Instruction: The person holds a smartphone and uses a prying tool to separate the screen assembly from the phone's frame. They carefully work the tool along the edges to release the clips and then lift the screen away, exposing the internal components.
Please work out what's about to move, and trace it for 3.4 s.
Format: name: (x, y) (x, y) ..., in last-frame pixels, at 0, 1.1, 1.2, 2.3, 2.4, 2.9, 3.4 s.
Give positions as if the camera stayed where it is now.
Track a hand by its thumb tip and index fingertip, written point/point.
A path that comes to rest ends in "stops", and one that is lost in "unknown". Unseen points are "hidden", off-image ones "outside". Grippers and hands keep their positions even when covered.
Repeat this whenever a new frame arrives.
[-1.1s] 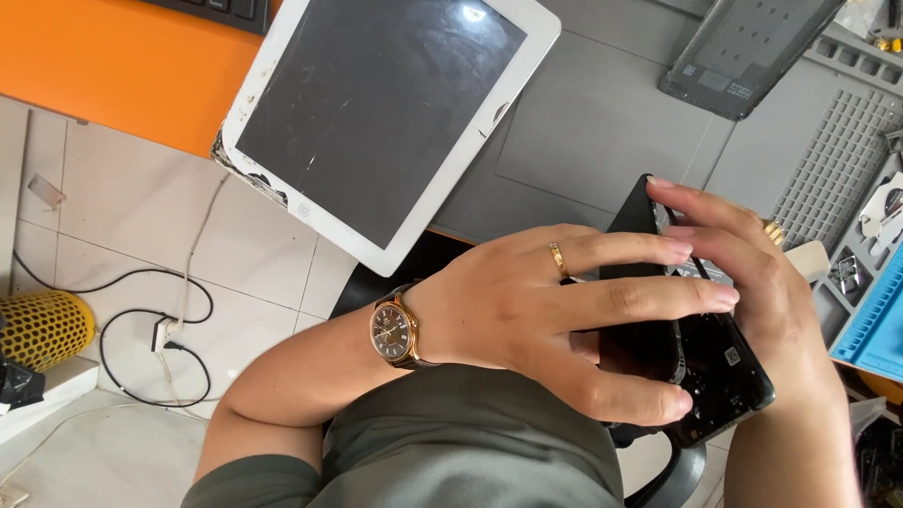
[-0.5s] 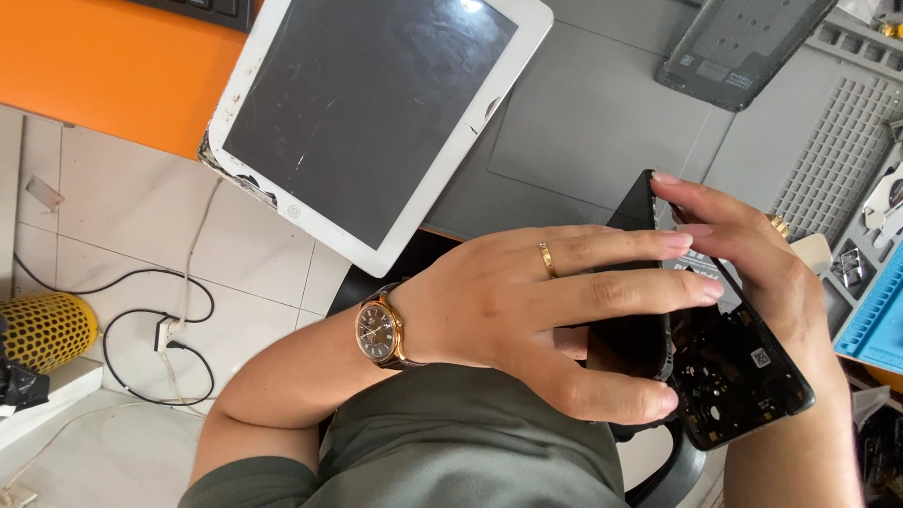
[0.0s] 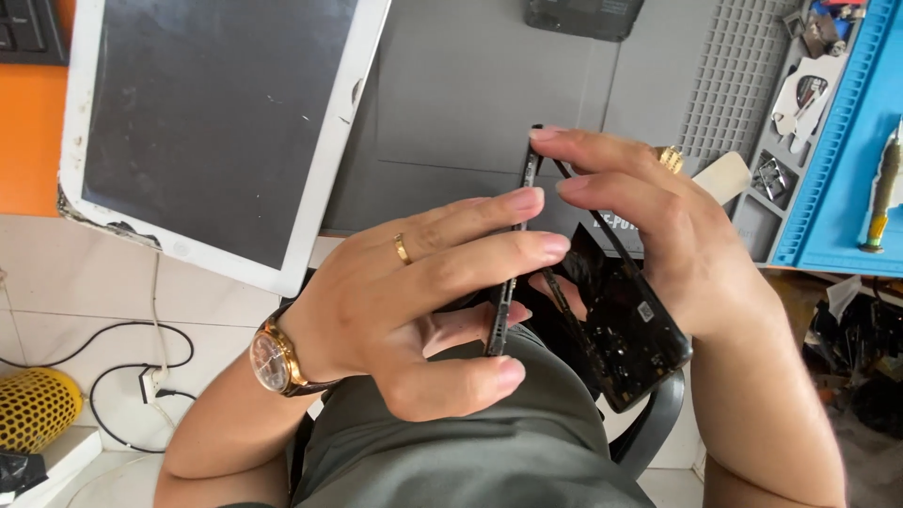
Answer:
smartphone body with exposed battery: (514, 243) (336, 144) (359, 148) (363, 169) (362, 168) (310, 158) (363, 169)
black plastic phone midframe: (600, 282) (834, 234) (827, 231) (778, 241) (785, 247) (819, 234) (591, 151)
left hand: (505, 326)/(527, 327) (237, 213)/(170, 55) (226, 182)/(214, 16) (187, 169)/(386, 49) (189, 164)/(376, 41) (125, 151)/(327, 50) (176, 147)/(416, 59)
right hand: (552, 263)/(576, 192) (787, 327)/(822, 132) (850, 338)/(814, 194) (838, 339)/(773, 169) (873, 352)/(826, 192) (884, 265)/(834, 150) (585, 244)/(609, 167)

